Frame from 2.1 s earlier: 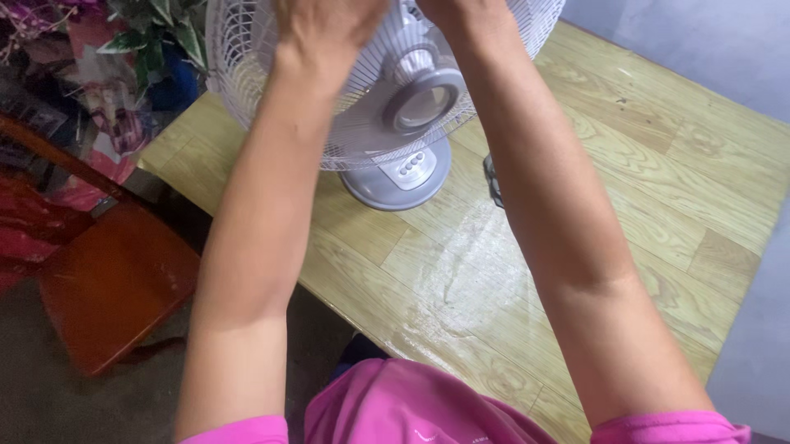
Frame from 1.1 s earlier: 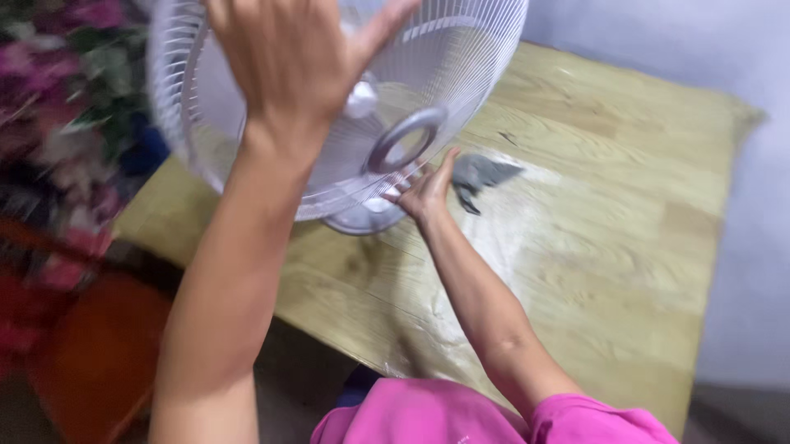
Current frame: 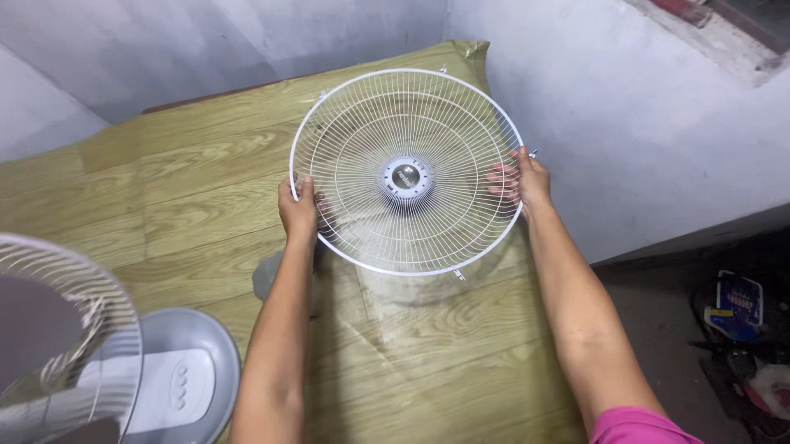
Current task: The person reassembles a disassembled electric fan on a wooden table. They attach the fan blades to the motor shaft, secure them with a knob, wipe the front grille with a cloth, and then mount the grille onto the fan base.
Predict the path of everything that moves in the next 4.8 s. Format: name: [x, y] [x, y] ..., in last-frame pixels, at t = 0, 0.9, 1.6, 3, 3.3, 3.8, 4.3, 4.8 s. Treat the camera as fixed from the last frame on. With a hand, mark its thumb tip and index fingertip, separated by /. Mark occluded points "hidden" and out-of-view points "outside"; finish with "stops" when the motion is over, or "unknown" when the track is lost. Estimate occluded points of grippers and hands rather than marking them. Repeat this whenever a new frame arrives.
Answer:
white wire front fan grille: [406, 174] [383, 217] stops
grey plastic fan blades: [31, 339] [31, 339] [74, 301] [100, 273] [94, 272] [85, 273] [86, 276] [91, 277]
white blade locking knob: [54, 325] [54, 325] [95, 321] [123, 278] [105, 286] [76, 309] [85, 305] [98, 298]
left hand: [308, 179]/[298, 176] [325, 187]/[316, 163] outside outside outside outside outside outside
right hand: [523, 148]/[510, 153] [392, 181]/[391, 174] outside outside outside outside outside outside

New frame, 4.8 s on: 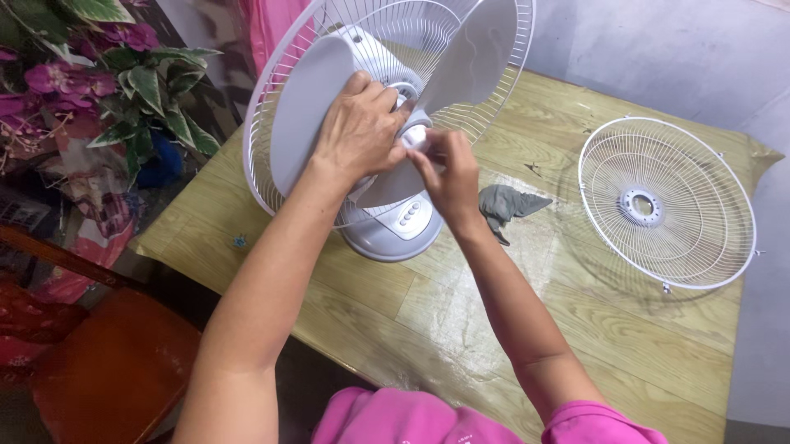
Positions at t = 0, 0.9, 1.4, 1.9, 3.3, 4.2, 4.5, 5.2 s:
left hand: [405, 144]/[406, 104] [403, 139]/[401, 115] [407, 144]/[403, 120] stops
right hand: [408, 151]/[429, 134] [415, 143]/[432, 131] [418, 142]/[437, 141] [428, 138]/[439, 138] [422, 138]/[444, 130] [419, 147]/[439, 139] [419, 152]/[434, 125] [417, 151]/[444, 125]

